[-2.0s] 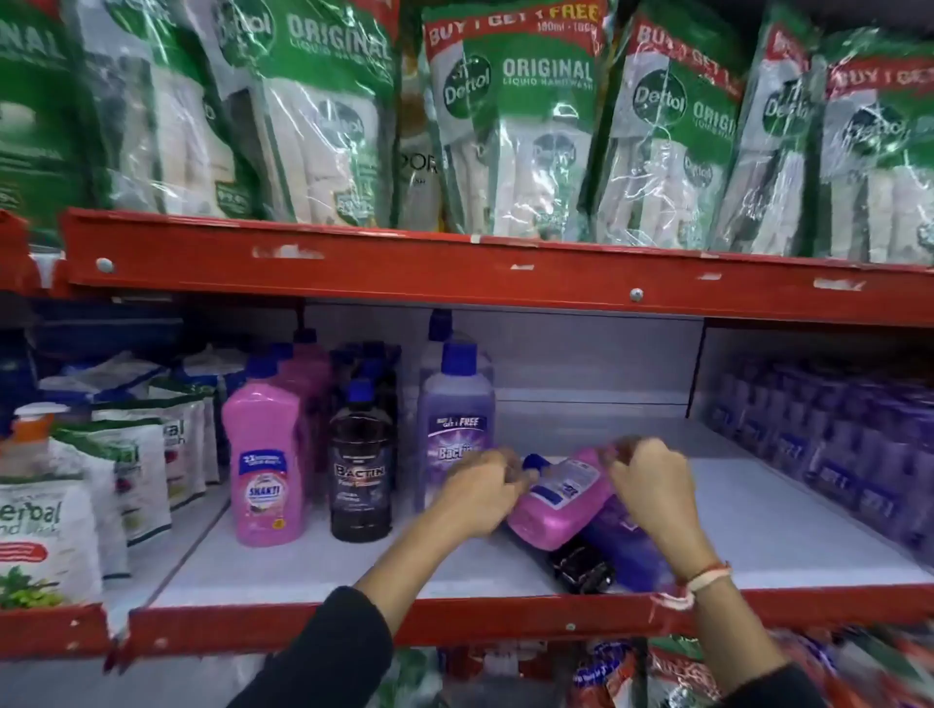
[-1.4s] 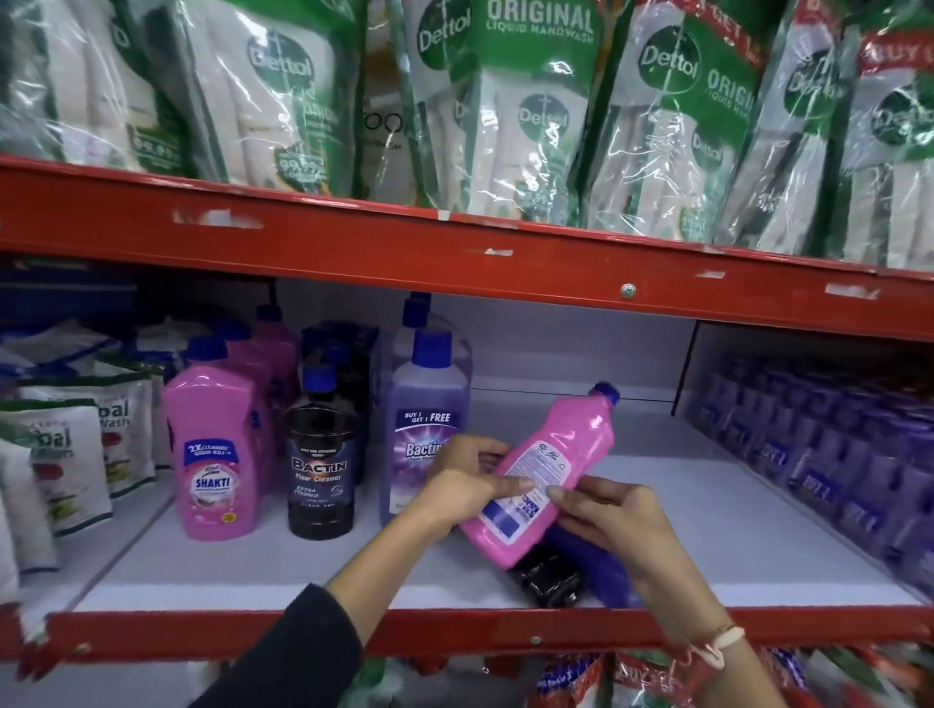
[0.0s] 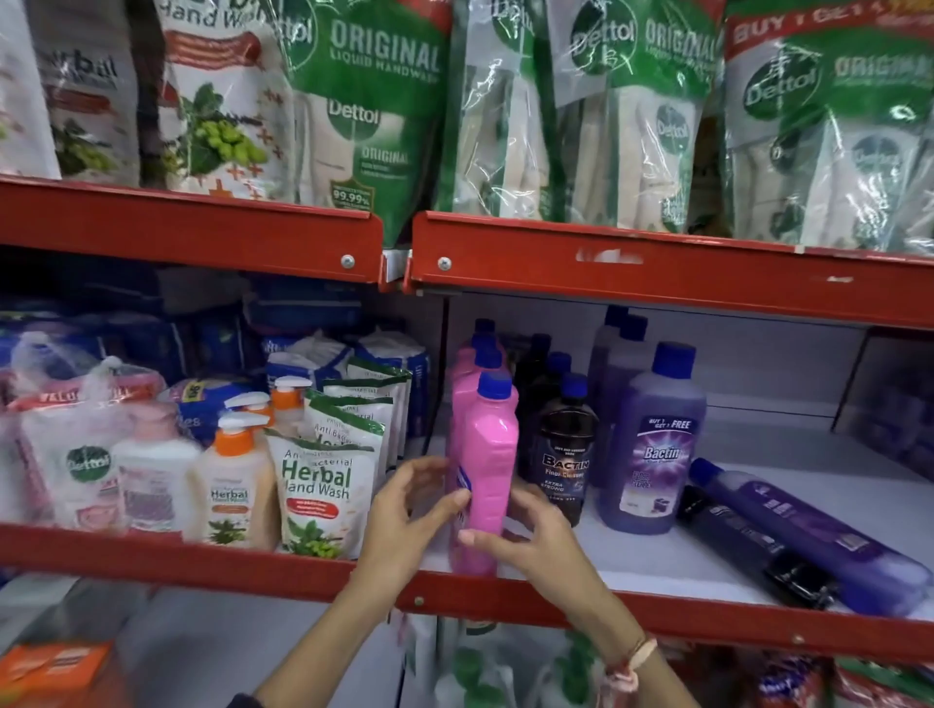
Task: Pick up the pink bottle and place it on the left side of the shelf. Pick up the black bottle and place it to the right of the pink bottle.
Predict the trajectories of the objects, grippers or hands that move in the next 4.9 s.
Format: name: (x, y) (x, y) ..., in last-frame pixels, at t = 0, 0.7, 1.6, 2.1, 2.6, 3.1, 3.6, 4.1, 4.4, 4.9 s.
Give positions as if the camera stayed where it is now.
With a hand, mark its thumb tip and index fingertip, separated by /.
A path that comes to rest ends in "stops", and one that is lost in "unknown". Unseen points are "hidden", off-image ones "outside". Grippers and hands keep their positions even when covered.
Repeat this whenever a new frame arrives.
black Bactin bottle with blue cap: (753, 549) (753, 549) (740, 545) (717, 512) (594, 501) (591, 493) (569, 491) (573, 492) stops
left hand: (473, 498)/(456, 471) (484, 509)/(451, 452) (785, 539)/(708, 526) (736, 553)/(702, 481) (591, 546)/(559, 473) (567, 521)/(567, 504) (581, 547)/(545, 481) (573, 541)/(535, 476) (626, 543)/(622, 517) (794, 543)/(798, 540)
right hand: (461, 540)/(470, 485) (511, 520)/(515, 477) (795, 546)/(782, 538) (766, 543)/(757, 492) (630, 532)/(641, 493) (591, 552)/(590, 496) (578, 558)/(577, 504) (592, 548)/(592, 490) (692, 544)/(684, 505) (836, 524)/(834, 532)

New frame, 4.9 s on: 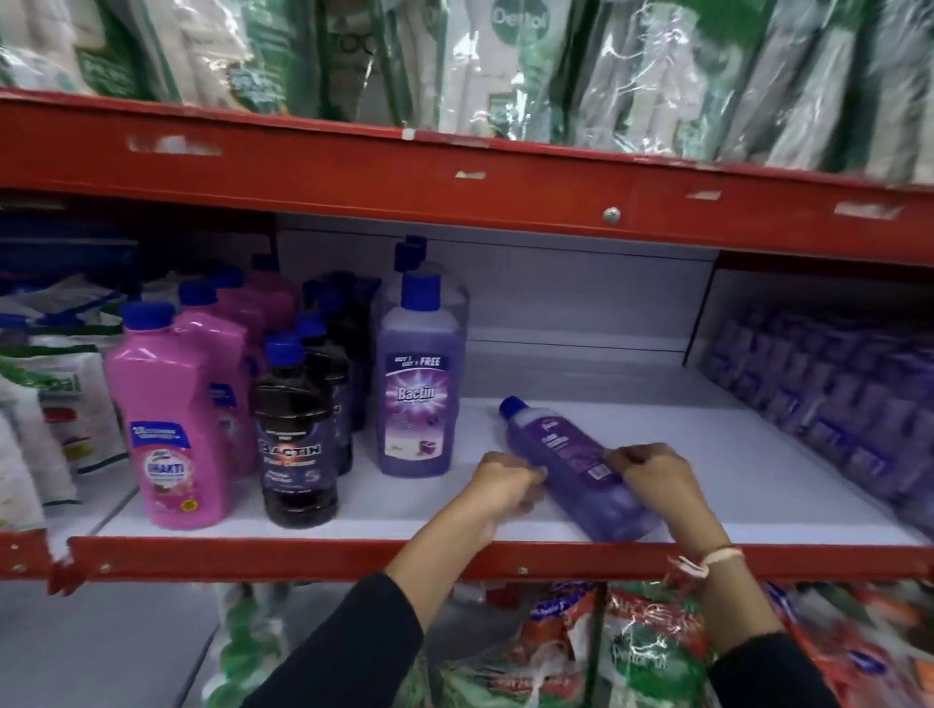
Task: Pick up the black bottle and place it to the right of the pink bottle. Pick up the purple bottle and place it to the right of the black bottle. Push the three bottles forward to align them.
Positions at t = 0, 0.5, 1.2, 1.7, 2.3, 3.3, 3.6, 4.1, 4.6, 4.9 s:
pink Shakti bottle with blue cap: (165, 422) (165, 422) (165, 422) (165, 422) (165, 422) (165, 422) (165, 422) (159, 430) (146, 436) (146, 436)
purple Bactin bottle with blue cap: (578, 473) (574, 457) (438, 426) (430, 427) (423, 427) (412, 417) stops
left hand: (545, 476)/(544, 472) (580, 462)/(563, 447) (433, 476)/(395, 415) (364, 435)/(391, 445) (422, 476)/(395, 428) (260, 484)/(296, 460) outside/(60, 401) outside/(118, 439) outside/(49, 449) (115, 492)/(196, 424)
right hand: (605, 454)/(611, 462) (599, 454)/(603, 445) (457, 473)/(480, 419) (431, 496)/(463, 440) (408, 509)/(431, 447) (383, 474)/(416, 431) (98, 471)/(177, 406) (126, 450)/(165, 414) (187, 465)/(222, 438) (289, 465)/(340, 427)

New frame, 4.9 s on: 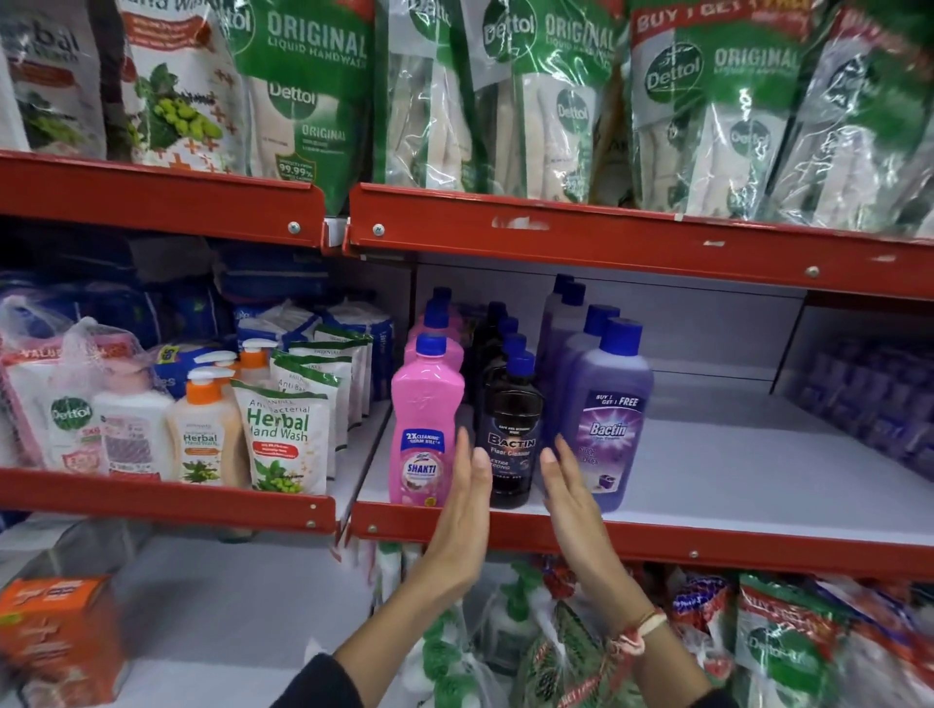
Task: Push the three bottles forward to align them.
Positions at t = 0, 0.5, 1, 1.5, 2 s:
left hand: (489, 454)/(470, 417) (452, 439)/(483, 424) (443, 451)/(482, 447) (594, 461)/(569, 440) (592, 445)/(583, 420)
right hand: (544, 451)/(553, 427) (559, 453)/(542, 430) (577, 458)/(552, 438) (679, 448)/(654, 438) (699, 450)/(641, 444)

